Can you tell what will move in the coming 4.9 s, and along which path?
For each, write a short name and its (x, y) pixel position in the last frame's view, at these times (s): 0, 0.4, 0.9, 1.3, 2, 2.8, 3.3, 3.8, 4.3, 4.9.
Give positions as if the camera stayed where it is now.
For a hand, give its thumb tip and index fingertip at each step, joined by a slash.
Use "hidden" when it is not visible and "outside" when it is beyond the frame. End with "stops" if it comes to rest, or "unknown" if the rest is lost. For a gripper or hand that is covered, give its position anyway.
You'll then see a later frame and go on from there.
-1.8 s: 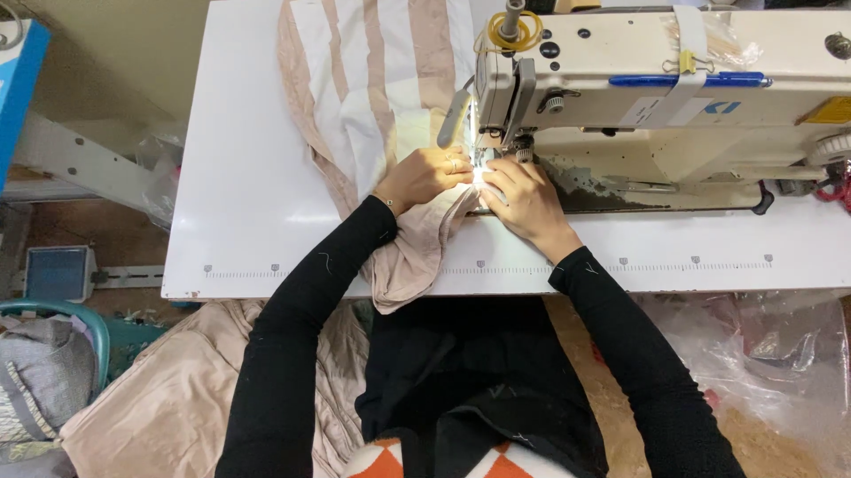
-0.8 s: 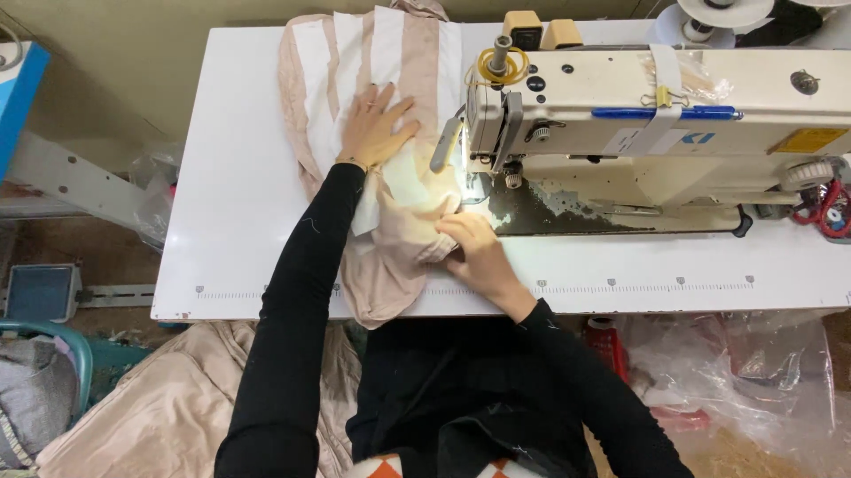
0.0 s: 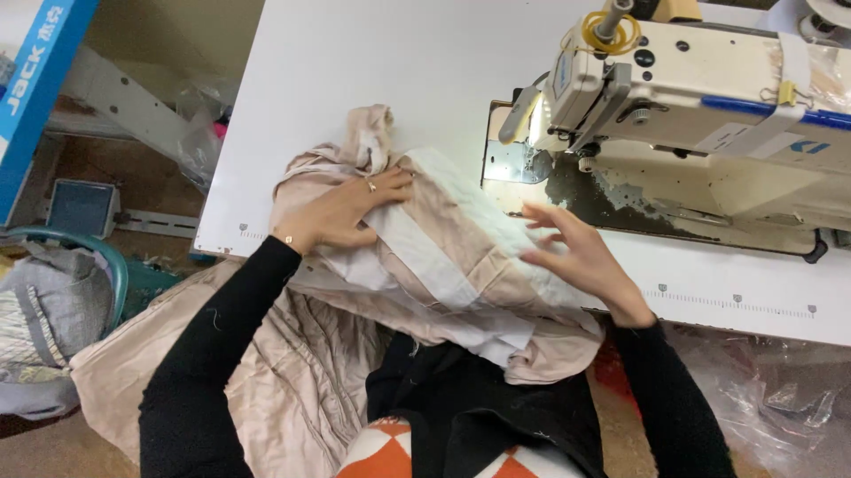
beige garment with white strips: (432, 252) (412, 247) (404, 240) (371, 246) (380, 264) (427, 294) (356, 234) (400, 222) (474, 219) (431, 216)
left hand: (380, 236)/(411, 198) (336, 204)/(376, 171) (359, 181)/(384, 175) (385, 192)/(398, 193) (344, 258)/(375, 246) (403, 231)/(408, 229) (298, 131)/(302, 146) (237, 43)/(246, 50) (359, 92)/(358, 97) (311, 10)/(313, 44)
right hand: (519, 273)/(522, 219) (436, 183)/(448, 183) (428, 174)/(433, 161) (387, 252)/(380, 231) (386, 208)/(392, 230) (409, 218)/(402, 211) (479, 352)/(512, 341) (635, 261)/(618, 268) (649, 240)/(655, 227) (567, 363)/(561, 345)

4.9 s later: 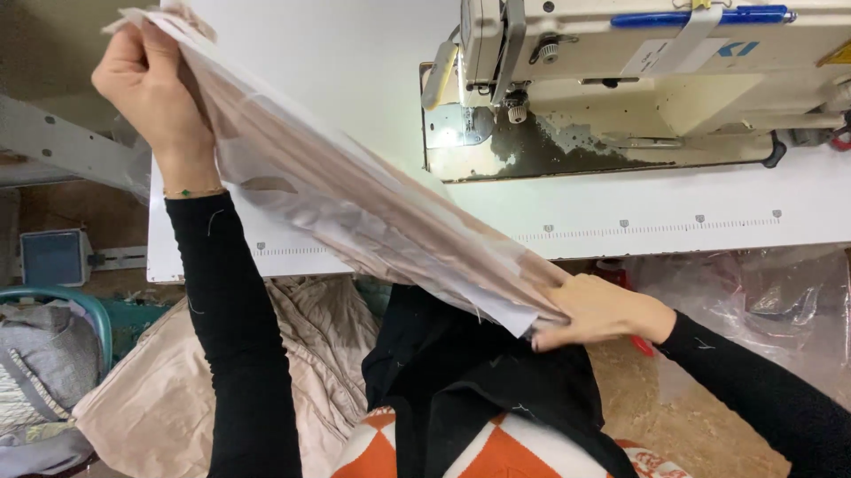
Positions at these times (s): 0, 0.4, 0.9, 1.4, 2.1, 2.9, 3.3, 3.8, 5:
beige garment with white strips: (359, 206) (367, 185) (354, 192) (423, 260) (397, 229) (401, 214) (399, 201) (399, 193) (396, 182)
left hand: (164, 10)/(184, 47) outside/(191, 35) outside/(163, 46) (181, 181)/(199, 178) (457, 141)/(434, 135) (464, 197)/(466, 156) (463, 176)/(465, 138) (464, 170)/(467, 133) (446, 199)/(456, 174)
right hand: (530, 322)/(528, 304) (521, 290)/(520, 265) (536, 260)/(532, 258) (701, 274)/(696, 283) (508, 344)/(511, 338) (464, 191)/(470, 154) (465, 167)/(476, 131) (496, 119)/(495, 116) (469, 309)/(459, 298)

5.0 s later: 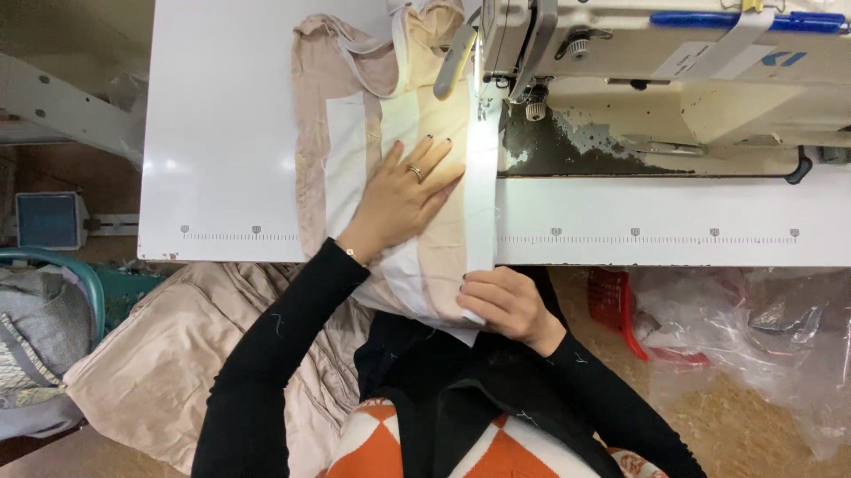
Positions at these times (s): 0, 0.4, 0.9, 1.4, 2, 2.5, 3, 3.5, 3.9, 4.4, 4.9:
beige garment with white strips: (399, 173) (403, 177) (406, 178) (409, 177) (400, 166) (397, 120) (398, 110) (414, 109) (416, 120) (408, 137) (381, 168)
metal thread snips: (674, 149) (674, 149) (674, 149) (674, 149) (674, 149) (674, 149) (674, 149) (611, 112) (605, 113) (596, 116) (584, 119)
left hand: (451, 194)/(463, 167) (444, 205)/(470, 203) (454, 228)/(474, 221) (465, 254)/(483, 247) (471, 60)/(463, 57) outside outside (518, 274)/(512, 234) (494, 263)/(512, 237) (453, 260)/(471, 244) (442, 273)/(450, 257)
right hand: (466, 314)/(457, 300) (478, 327)/(464, 323) (470, 300)/(477, 297) (488, 313)/(486, 287) (495, 291)/(478, 286) (491, 206)/(467, 209) (509, 203)/(476, 182) (628, 124)/(621, 108) (514, 98)/(525, 108) (522, 153)/(527, 118) (457, 262)/(450, 266)

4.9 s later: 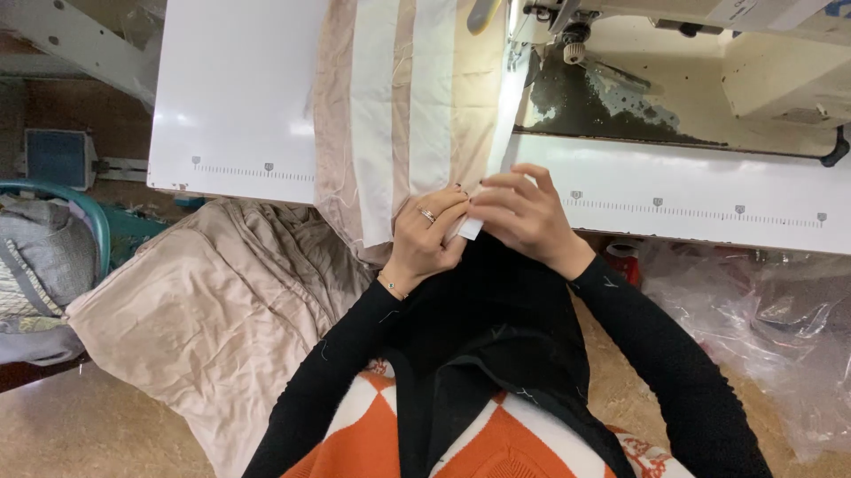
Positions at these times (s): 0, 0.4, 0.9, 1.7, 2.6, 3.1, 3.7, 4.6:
beige garment with white strips: (406, 106) (416, 76) (419, 64) (411, 25) outside (372, 80) (381, 133) (373, 114)
left hand: (458, 223)/(469, 206) (449, 170)/(439, 113) (461, 107)/(451, 43) (507, 110)/(499, 107) outside/(475, 2) (420, 114)/(398, 66) (338, 80)/(371, 33) outside
right hand: (474, 214)/(467, 217) (504, 216)/(496, 220) (511, 171)/(507, 169) (516, 107)/(516, 104) (561, 77)/(562, 63) (527, 114)/(526, 100) (427, 62)/(446, 34) (406, 25)/(384, 53)

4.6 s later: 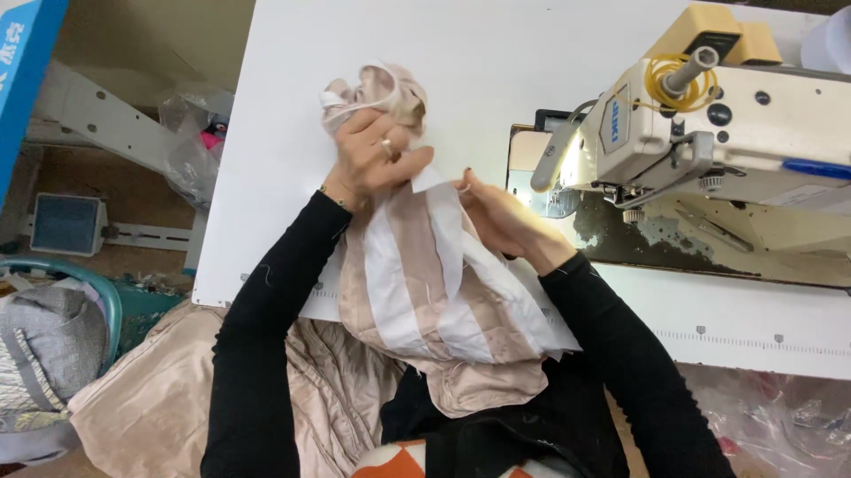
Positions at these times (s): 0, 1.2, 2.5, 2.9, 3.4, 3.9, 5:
beige garment with white strips: (432, 252) (474, 368) (524, 277) (543, 289) (519, 322) (492, 303) (515, 371)
left hand: (427, 155)/(430, 152) (484, 329)/(489, 326) (398, 177)/(376, 208) (378, 171)/(368, 200) (415, 183)/(422, 177) (414, 181)/(422, 172) (335, 275)/(334, 266)
right hand: (463, 170)/(435, 185) (490, 299)/(474, 296) (788, 314)/(815, 302) (702, 361)/(698, 350) (660, 433)/(658, 403) (620, 383)/(602, 375) (740, 450)/(758, 451)

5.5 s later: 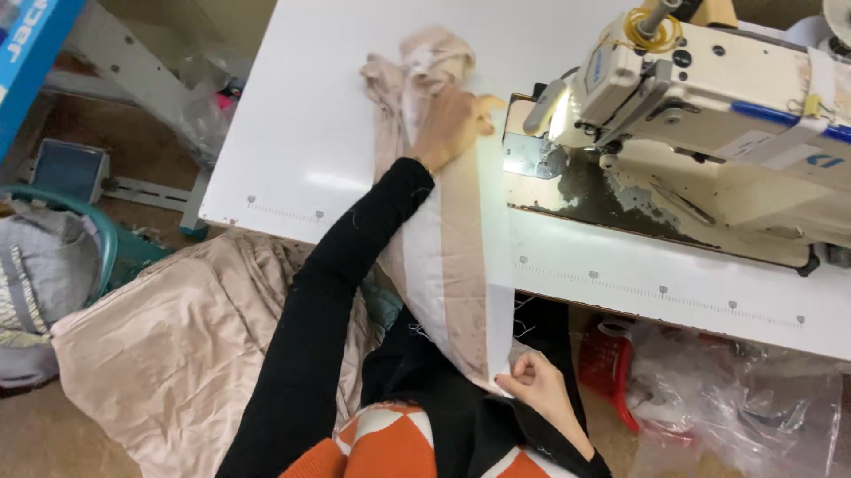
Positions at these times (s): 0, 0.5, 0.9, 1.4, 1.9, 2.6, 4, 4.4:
beige garment with white strips: (445, 212) (487, 243) (490, 225) (496, 212) (496, 212) (506, 167) (498, 165) (501, 181)
left hand: (487, 115)/(502, 104) (549, 195)/(547, 186) (532, 210)/(541, 179) (535, 191)/(547, 167) (536, 188)/(547, 164) (537, 132)/(546, 91) (542, 286)/(538, 246) (537, 287)/(537, 260)
right hand: (501, 377)/(524, 376) (525, 224)/(527, 213) (528, 214)/(545, 182) (541, 191)/(559, 160) (583, 167)/(580, 167) (538, 233)/(545, 223) (581, 257)/(578, 237) (557, 285)/(558, 278)

